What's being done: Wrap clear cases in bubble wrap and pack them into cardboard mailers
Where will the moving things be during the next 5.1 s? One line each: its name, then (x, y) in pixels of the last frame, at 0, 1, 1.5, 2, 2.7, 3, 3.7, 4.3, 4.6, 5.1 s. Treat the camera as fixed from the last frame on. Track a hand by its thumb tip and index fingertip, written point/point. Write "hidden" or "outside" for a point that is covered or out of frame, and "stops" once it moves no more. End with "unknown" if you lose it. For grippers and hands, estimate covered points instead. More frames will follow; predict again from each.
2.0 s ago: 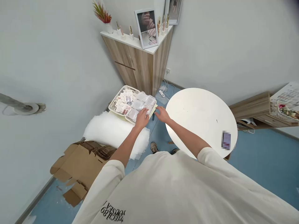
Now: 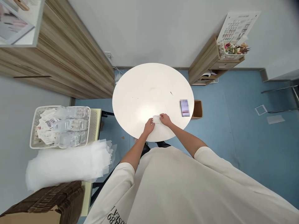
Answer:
left hand: (154, 123)/(153, 119) (154, 123)/(154, 118) (153, 118)/(152, 116) (153, 118)/(152, 116) (153, 118)/(152, 116) (153, 123)/(150, 117) (152, 125)/(151, 118) (144, 123)/(143, 118) (125, 124)/(126, 119) (66, 138)/(67, 133)
right hand: (161, 118)/(160, 116) (160, 122)/(159, 117) (160, 118)/(157, 118) (158, 118)/(156, 119) (161, 120)/(157, 120) (160, 117)/(157, 115) (162, 119)/(160, 114) (160, 116)/(157, 113) (142, 115)/(137, 114) (91, 127)/(87, 127)

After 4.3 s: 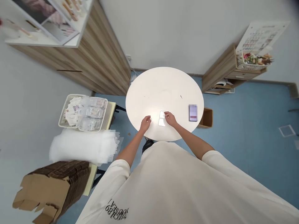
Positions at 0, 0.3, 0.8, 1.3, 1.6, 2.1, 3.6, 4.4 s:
card of purple press-on nails: hidden hidden hidden (71, 109) (71, 109) (75, 108) (158, 117) (162, 122)
left hand: (151, 120)/(151, 116) (135, 118)/(136, 113) (86, 122)/(88, 117) (71, 115)/(69, 114) (75, 112)/(72, 112) (77, 110)/(75, 107) (156, 120)/(155, 114) (158, 122)/(158, 118)
right hand: (167, 117)/(164, 113) (150, 112)/(146, 111) (107, 116)/(103, 115) (83, 114)/(80, 114) (84, 111)/(81, 112) (88, 110)/(86, 110) (161, 119)/(162, 119) (167, 122)/(167, 121)

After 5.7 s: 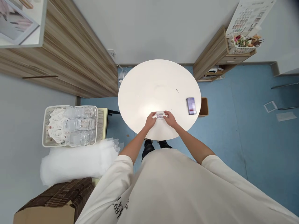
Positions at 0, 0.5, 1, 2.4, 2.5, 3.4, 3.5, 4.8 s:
left hand: (155, 119)/(157, 113) (155, 125)/(158, 118) (154, 129)/(159, 119) (137, 136)/(136, 127) (134, 139)/(132, 130) (99, 167)/(95, 158) (99, 168)/(95, 159) (94, 174)/(94, 166)
right hand: (164, 117)/(163, 112) (165, 124)/(163, 117) (166, 126)/(162, 118) (148, 126)/(144, 123) (145, 128)/(141, 125) (102, 159)/(99, 156) (100, 159)/(97, 156) (91, 163)/(89, 161)

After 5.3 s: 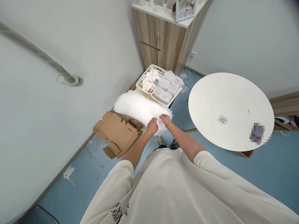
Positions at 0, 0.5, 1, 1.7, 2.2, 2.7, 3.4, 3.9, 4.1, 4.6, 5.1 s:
clear plastic case: (223, 120) (223, 120) (223, 120) (223, 120) (223, 120) (224, 120) (221, 118) (221, 119) (219, 116) stops
card of purple press-on nails: (223, 120) (223, 120) (223, 120) (223, 120) (223, 120) (225, 120) (222, 117) (222, 119) (220, 116) stops
bubble wrap sheet: (142, 110) (143, 111) (173, 115) (223, 116) (225, 110) stops
left hand: (156, 125)/(158, 119) (157, 124)/(159, 119) (179, 124)/(181, 118) (210, 124)/(211, 118) (210, 123)/(212, 117) (207, 119)/(209, 113) (205, 118)/(211, 116) (209, 119)/(211, 115) (207, 118)/(211, 115) (210, 118)/(214, 113) (213, 117)/(217, 112)
right hand: (160, 117)/(161, 116) (167, 115)/(167, 116) (198, 116)/(199, 115) (228, 115)/(226, 113) (229, 123)/(229, 120) (222, 125)/(225, 119) (220, 123)/(222, 116) (219, 124)/(221, 119) (218, 122)/(220, 115) (218, 125)/(218, 122) (218, 127)/(216, 126)

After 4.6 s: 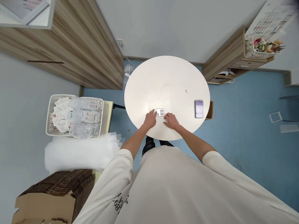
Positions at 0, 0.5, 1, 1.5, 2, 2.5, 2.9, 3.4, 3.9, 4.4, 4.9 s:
clear plastic case: (160, 112) (160, 112) (160, 112) (160, 112) (162, 112) (161, 112) (161, 114) (162, 119) (161, 113) (163, 114) (165, 114)
bubble wrap sheet: (158, 110) (159, 110) (158, 110) (158, 110) (161, 110) (161, 111) (161, 113) (162, 119) (162, 113) stops
left hand: (154, 120)/(157, 112) (157, 117)/(159, 109) (156, 115)/(157, 108) (159, 120)/(163, 115) (157, 116)/(160, 112) (158, 115)/(160, 111) (158, 117)/(160, 114) (159, 121)/(160, 120) (157, 120)/(161, 112) (158, 121)/(163, 114) (161, 119)/(166, 112)
right hand: (164, 122)/(164, 119) (166, 124)/(164, 123) (165, 119)/(164, 119) (165, 112)/(165, 112) (168, 113)/(164, 112) (165, 115)/(161, 111) (165, 116)/(163, 114) (166, 121)/(164, 120) (165, 113)/(163, 111) (170, 113)/(172, 110) (169, 116)/(172, 115)

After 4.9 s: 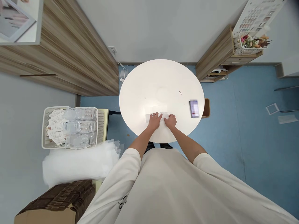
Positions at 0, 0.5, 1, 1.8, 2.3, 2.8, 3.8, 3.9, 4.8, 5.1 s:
clear plastic case: (161, 116) (159, 117) (156, 118) (154, 117) (154, 117) (157, 117) (158, 116) (158, 116) (157, 110) (157, 108)
bubble wrap sheet: (159, 116) (158, 116) (155, 115) (153, 114) (153, 114) (157, 112) (158, 112) (158, 112) (157, 109) (157, 107)
left hand: (158, 121)/(162, 114) (154, 123)/(159, 117) (153, 123)/(158, 119) (150, 119)/(147, 120) (151, 119)/(147, 119) (156, 118)/(157, 118) (154, 122)/(159, 115) (154, 122)/(158, 115) (156, 117)/(155, 109) (154, 119)/(156, 109)
right hand: (165, 118)/(169, 117) (165, 119)/(166, 116) (161, 118)/(159, 116) (159, 119)/(158, 115) (159, 119)/(158, 115) (160, 119)/(158, 115) (163, 122)/(158, 117) (162, 122)/(158, 117) (160, 109)/(158, 105) (160, 109)/(162, 104)

